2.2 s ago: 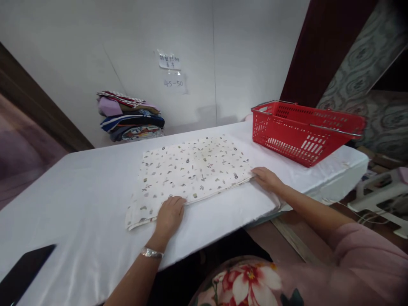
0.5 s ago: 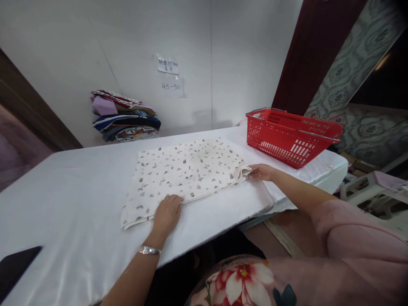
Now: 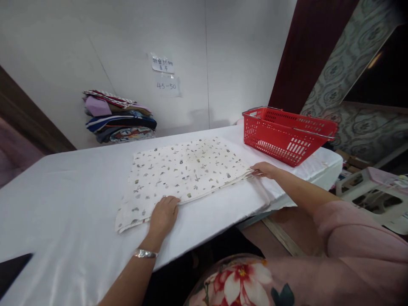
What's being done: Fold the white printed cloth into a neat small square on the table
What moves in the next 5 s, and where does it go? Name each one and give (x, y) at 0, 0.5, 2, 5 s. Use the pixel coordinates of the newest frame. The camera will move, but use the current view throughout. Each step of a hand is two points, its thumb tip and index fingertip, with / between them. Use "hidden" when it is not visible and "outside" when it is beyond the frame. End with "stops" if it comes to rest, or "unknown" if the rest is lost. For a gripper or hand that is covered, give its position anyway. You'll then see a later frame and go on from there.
right hand: (249, 168)/(251, 169) (247, 173)/(251, 175) (246, 178)/(242, 172) (172, 155)/(174, 152)

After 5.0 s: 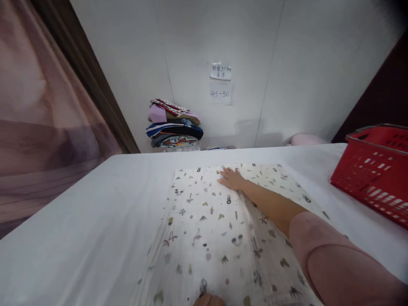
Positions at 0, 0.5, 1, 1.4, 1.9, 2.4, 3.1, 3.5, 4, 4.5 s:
white printed cloth: (229, 219) (230, 220) (237, 221) (245, 216) (241, 222) (244, 221) (274, 260) (276, 262) (271, 256) (267, 250)
right hand: (218, 180)/(220, 172) (260, 169)/(263, 165) (278, 178)/(279, 174) (325, 220)/(325, 206) (328, 231)/(326, 216) (301, 217)/(298, 206) outside outside outside outside

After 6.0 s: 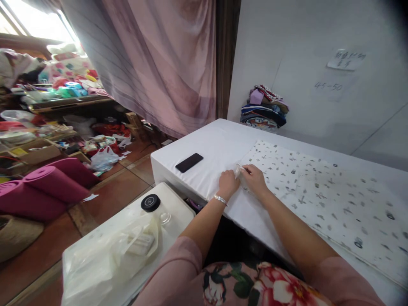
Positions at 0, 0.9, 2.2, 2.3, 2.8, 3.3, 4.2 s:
left hand: (236, 179)/(234, 176) (232, 174)/(229, 170) (228, 178)/(227, 171) (229, 178)/(227, 171) (229, 177)/(227, 172) (228, 178)/(228, 173) (247, 189)/(246, 192)
right hand: (243, 170)/(240, 170) (241, 172)/(237, 171) (273, 203)/(268, 204) (274, 204)/(269, 205) (263, 186)/(256, 186) (266, 187)/(262, 190) (262, 200)/(259, 200)

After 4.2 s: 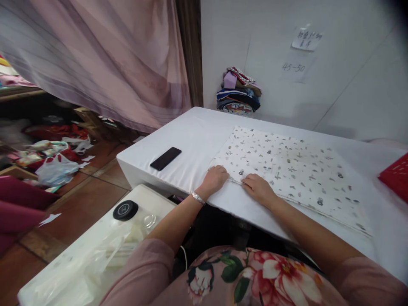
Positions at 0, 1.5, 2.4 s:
left hand: (229, 177)/(228, 179) (226, 175)/(227, 176) (220, 174)/(222, 176)
right hand: (243, 184)/(241, 185) (247, 182)/(245, 184) (255, 188)/(244, 186)

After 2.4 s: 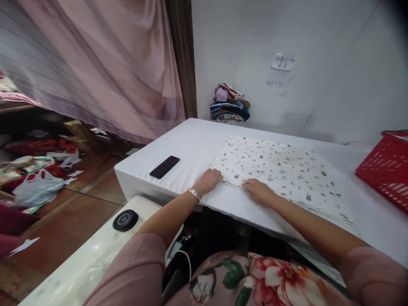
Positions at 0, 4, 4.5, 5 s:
white printed cloth: (274, 169) (263, 162) (274, 164) (279, 168)
left hand: (218, 179)/(220, 181) (212, 176)/(217, 173) (222, 184)/(226, 186) (229, 188)/(237, 181)
right hand: (252, 190)/(242, 189) (337, 208)/(343, 205) unknown

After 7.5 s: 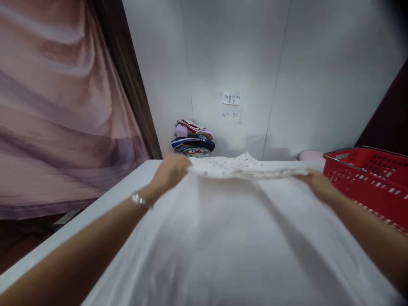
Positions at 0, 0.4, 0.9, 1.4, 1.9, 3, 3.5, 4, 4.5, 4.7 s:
white printed cloth: (233, 167) (223, 193) (224, 203) (222, 207) (224, 205) (224, 208) (222, 209) (225, 206) (223, 205) (221, 204)
left hand: (188, 169)/(190, 170) (174, 234)/(177, 231) (170, 249)/(174, 239) (278, 266)/(273, 254) (281, 257)/(280, 255) (279, 251)/(284, 252) (283, 257)/(289, 260) (281, 263)/(287, 253) (268, 246)/(272, 242) (270, 248)/(275, 244)
right hand: (294, 173)/(291, 176) (278, 239)/(272, 233) (283, 252)/(272, 244) (281, 252)/(277, 233) (290, 248)/(287, 251) (286, 250)/(289, 257) (284, 255)/(286, 253) (289, 257)/(290, 253) (288, 251)/(289, 256) (282, 254)/(286, 260)

